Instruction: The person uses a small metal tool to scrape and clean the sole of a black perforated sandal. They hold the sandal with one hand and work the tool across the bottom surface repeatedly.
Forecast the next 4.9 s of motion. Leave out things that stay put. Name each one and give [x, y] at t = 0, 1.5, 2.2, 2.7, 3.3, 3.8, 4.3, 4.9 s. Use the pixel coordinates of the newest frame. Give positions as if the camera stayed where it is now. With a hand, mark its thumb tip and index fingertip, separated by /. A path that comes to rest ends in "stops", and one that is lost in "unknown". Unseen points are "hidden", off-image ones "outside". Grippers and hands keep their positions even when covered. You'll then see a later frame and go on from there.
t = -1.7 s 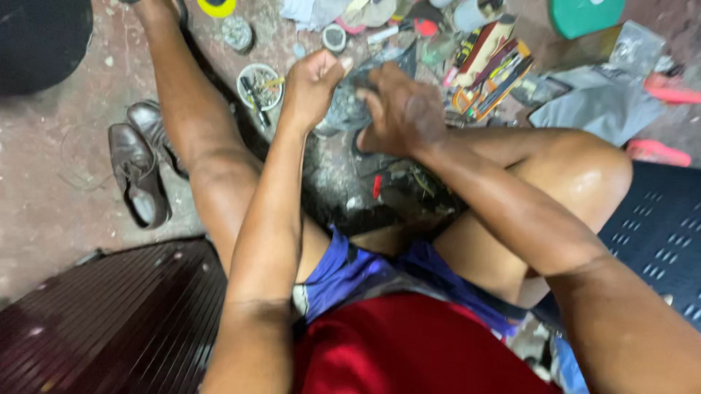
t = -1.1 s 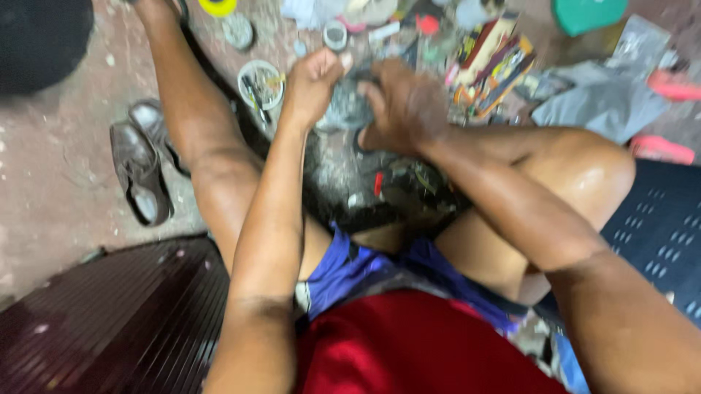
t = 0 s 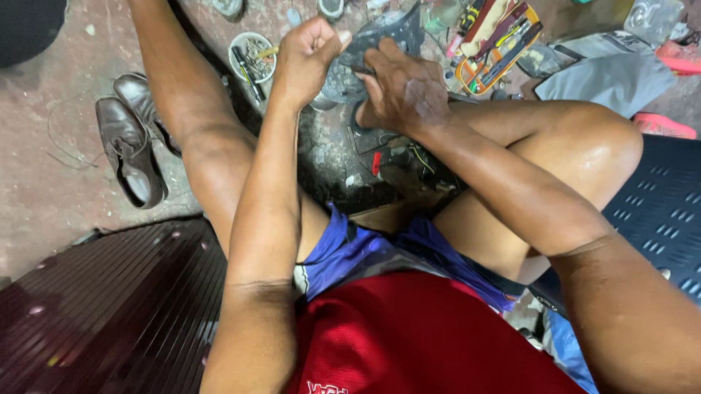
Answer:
black perforated sandal: [367, 53] [361, 74] [362, 57] [366, 54] [367, 61] [366, 54] [371, 48] [358, 54]
metal scissors: [366, 70] [374, 72] [362, 74] [370, 67] [369, 87] [370, 75] [377, 75] [363, 70]
left hand: [349, 42]/[335, 60] [347, 46]/[330, 64] [345, 40]/[330, 59] [345, 35]/[334, 53] [341, 26]/[330, 47] [334, 37]/[325, 57] [334, 30]/[322, 51] [337, 40]/[330, 61]
right hand: [363, 81]/[373, 52] [363, 82]/[377, 64] [358, 86]/[362, 58] [361, 84]/[371, 65] [357, 86]/[370, 66] [356, 85]/[371, 74] [368, 76]/[379, 63] [360, 85]/[372, 56]

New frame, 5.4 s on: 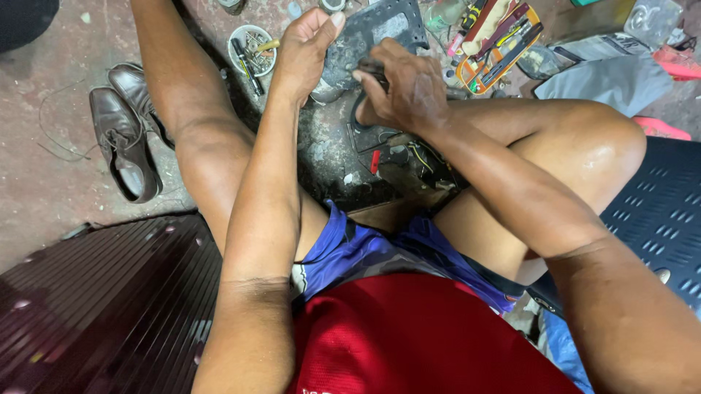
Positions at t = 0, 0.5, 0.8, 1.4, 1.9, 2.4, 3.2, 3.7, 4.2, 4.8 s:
black perforated sandal: [367, 39] [369, 38] [363, 35] [367, 37] [363, 40] [360, 50] [365, 50] [372, 45] [372, 44] [351, 38]
metal scissors: [372, 69] [376, 72] [362, 47] [367, 72] [369, 77] [379, 51] [384, 43] [379, 75] [386, 66] [373, 59]
left hand: [341, 16]/[336, 42] [340, 15]/[331, 40] [336, 15]/[332, 37] [338, 19]/[337, 43] [330, 18]/[335, 37] [341, 22]/[335, 49] [348, 23]/[331, 45] [353, 30]/[335, 46] [348, 23]/[336, 42] [341, 14]/[328, 29]
right hand: [360, 78]/[372, 62] [360, 83]/[373, 64] [353, 62]/[364, 45] [356, 83]/[363, 64] [360, 82]/[375, 79] [368, 65]/[381, 44] [376, 54]/[388, 37] [365, 77]/[377, 57] [381, 75]/[396, 48] [371, 71]/[377, 54]

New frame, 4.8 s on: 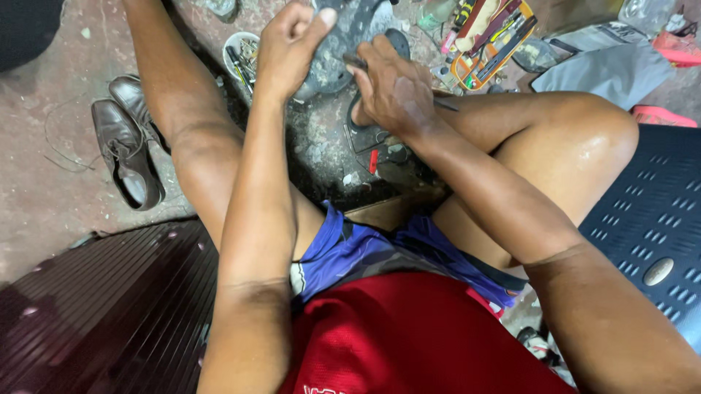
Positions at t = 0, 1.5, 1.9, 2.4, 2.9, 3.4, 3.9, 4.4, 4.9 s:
metal scissors: [359, 63] [366, 65] [366, 58] [364, 70] [367, 69] [368, 81] [368, 75] [365, 75] [356, 107]
left hand: [326, 21]/[313, 36] [324, 21]/[312, 41] [325, 26]/[316, 41] [328, 21]/[315, 44] [329, 26]/[318, 47] [330, 27]/[318, 50] [329, 22]/[321, 46] [321, 26]/[317, 51] [317, 12]/[306, 38]
right hand: [358, 76]/[363, 58] [357, 75]/[359, 64] [359, 67]/[368, 47] [359, 79]/[366, 67] [360, 79]/[366, 57] [364, 87]/[367, 60] [361, 78]/[364, 65] [355, 83]/[364, 70] [348, 106]/[354, 84]

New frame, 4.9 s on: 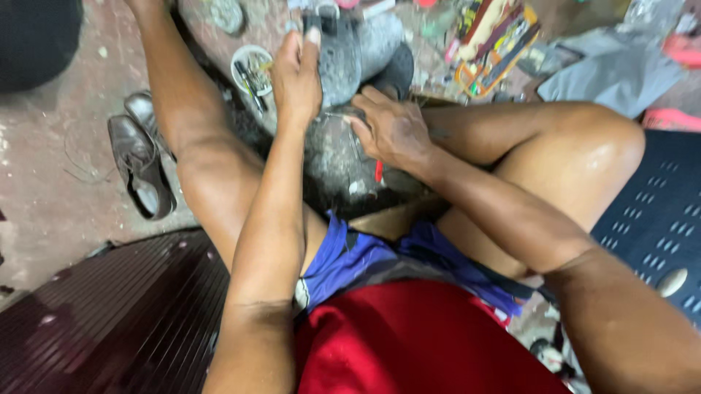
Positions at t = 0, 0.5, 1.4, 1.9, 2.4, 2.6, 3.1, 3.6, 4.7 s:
black perforated sandal: [337, 57] [335, 55] [346, 72] [353, 58] [350, 66] [356, 47] [358, 61] [356, 59] [359, 52]
metal scissors: [356, 114] [384, 70] [394, 90] [411, 62] [358, 45] [343, 63] [352, 76] [366, 56] [410, 86]
left hand: [316, 22]/[307, 48] [306, 32]/[316, 49] [327, 75]/[334, 55] [316, 74]/[309, 49] [327, 88]/[310, 74] [326, 81]/[311, 71] [334, 82]/[317, 76] [330, 79]/[317, 73] [314, 70]/[305, 53]
right hand: [348, 113]/[354, 91] [367, 74]/[376, 65] [369, 44]/[390, 47] [379, 53]/[406, 45] [358, 61]/[371, 32] [348, 73]/[353, 44] [361, 85]/[357, 69] [363, 72]/[367, 54] [409, 39]/[411, 51]

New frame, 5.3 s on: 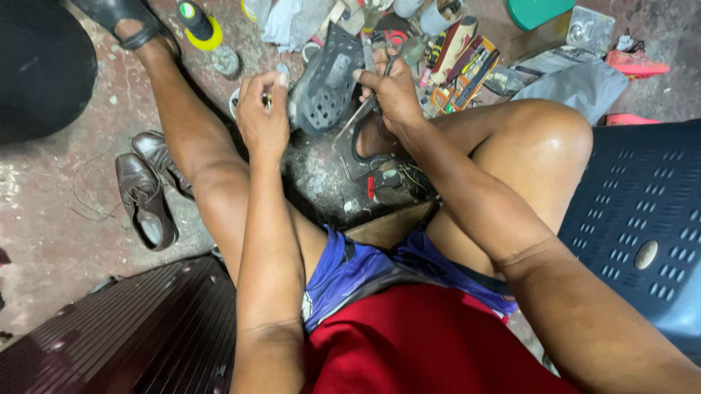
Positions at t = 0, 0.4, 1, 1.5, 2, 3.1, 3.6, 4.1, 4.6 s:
black perforated sandal: [329, 82] [311, 65] [316, 81] [314, 84] [326, 86] [321, 86] [319, 93] [322, 98] [330, 104]
metal scissors: [375, 92] [352, 91] [359, 90] [365, 75] [366, 62] [340, 71] [329, 66] [330, 76] [335, 73]
left hand: [281, 81]/[277, 81] [288, 77]/[288, 82] [283, 86]/[281, 77] [294, 86]/[289, 82] [294, 75]/[285, 85] [297, 69]/[289, 78] [301, 71]/[297, 80] [301, 70]/[296, 69] [312, 75]/[310, 73]
right hand: [356, 73]/[371, 59] [334, 105]/[345, 88] [340, 100]/[351, 81] [355, 89]/[361, 65] [353, 69]/[365, 50] [332, 78]/[339, 68] [329, 76]/[334, 66] [331, 88]/[331, 70] [332, 83]/[336, 61]

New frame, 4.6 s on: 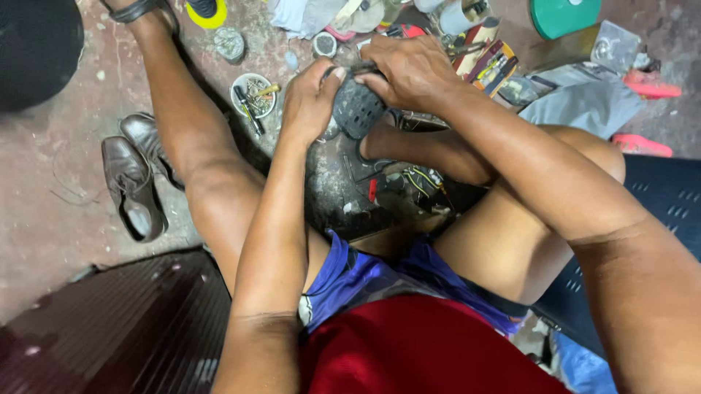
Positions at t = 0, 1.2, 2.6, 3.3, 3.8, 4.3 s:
metal scissors: [367, 69] [377, 79] [361, 83] [369, 83] [375, 80] [373, 86]
left hand: [341, 69]/[338, 66] [342, 70]/[334, 75] [330, 65]/[325, 69] stops
right hand: [363, 79]/[369, 57] [366, 90]/[375, 75] [370, 94]/[374, 89] [364, 86]/[373, 70] [370, 86]/[376, 66] [369, 96]/[380, 75]

